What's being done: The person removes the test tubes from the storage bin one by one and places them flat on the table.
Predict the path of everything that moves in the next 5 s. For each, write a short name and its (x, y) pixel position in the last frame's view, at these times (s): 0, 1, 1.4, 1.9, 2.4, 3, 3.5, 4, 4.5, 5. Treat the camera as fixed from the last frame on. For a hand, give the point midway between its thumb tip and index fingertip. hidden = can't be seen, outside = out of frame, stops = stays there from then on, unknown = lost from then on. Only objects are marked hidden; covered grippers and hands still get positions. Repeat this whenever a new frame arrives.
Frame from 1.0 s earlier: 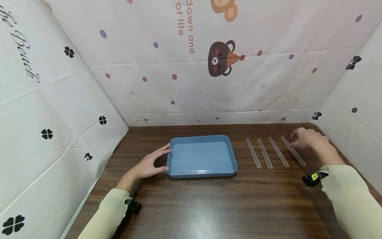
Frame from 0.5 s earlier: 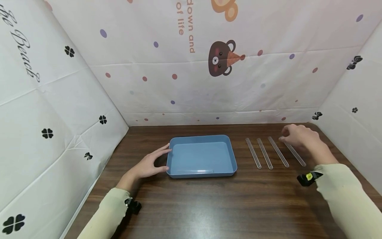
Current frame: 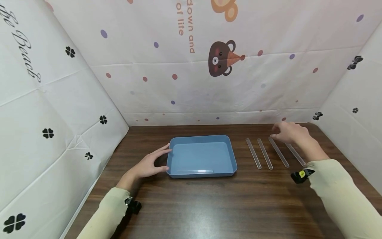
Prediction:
right hand: (276, 134) (253, 132) (240, 134) (227, 138) (213, 145) (203, 157) (200, 164) (199, 170) stops

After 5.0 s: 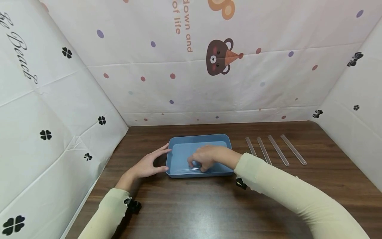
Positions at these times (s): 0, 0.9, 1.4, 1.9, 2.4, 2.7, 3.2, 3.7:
clear test tube: (194, 169) (194, 168) (195, 162) (199, 157) (207, 151) (214, 147) (224, 140) (240, 136)
right hand: (198, 172) (198, 171) (200, 164) (205, 161) (215, 155) (220, 151) (230, 145) (246, 142)

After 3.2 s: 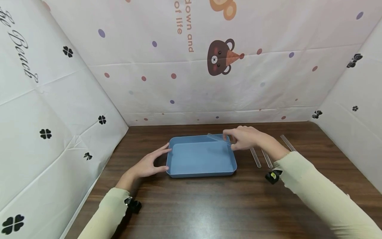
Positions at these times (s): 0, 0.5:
clear test tube: (224, 140) (240, 136)
right hand: (231, 145) (247, 142)

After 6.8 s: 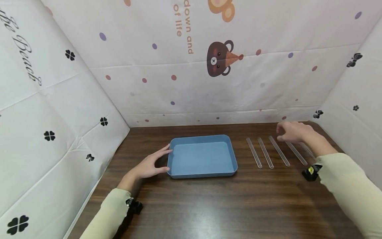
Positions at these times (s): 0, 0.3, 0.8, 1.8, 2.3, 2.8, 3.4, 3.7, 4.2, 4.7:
right hand: (282, 137) (274, 136) (259, 136) (232, 141) (220, 145) (209, 156) (203, 169) (202, 172) stops

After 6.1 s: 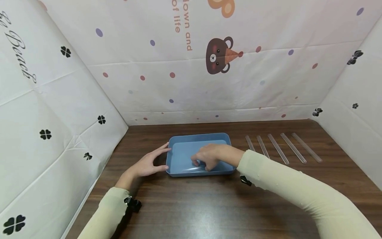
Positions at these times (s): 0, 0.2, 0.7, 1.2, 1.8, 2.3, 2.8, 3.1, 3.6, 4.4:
clear test tube: (196, 169) (195, 170) (193, 170) (193, 170) (195, 165) (201, 164) (212, 156) (220, 152) (235, 144) hidden
right hand: (203, 170) (200, 171) (192, 173) (192, 173) (195, 168) (201, 167) (212, 159) (219, 154) (235, 145) unknown

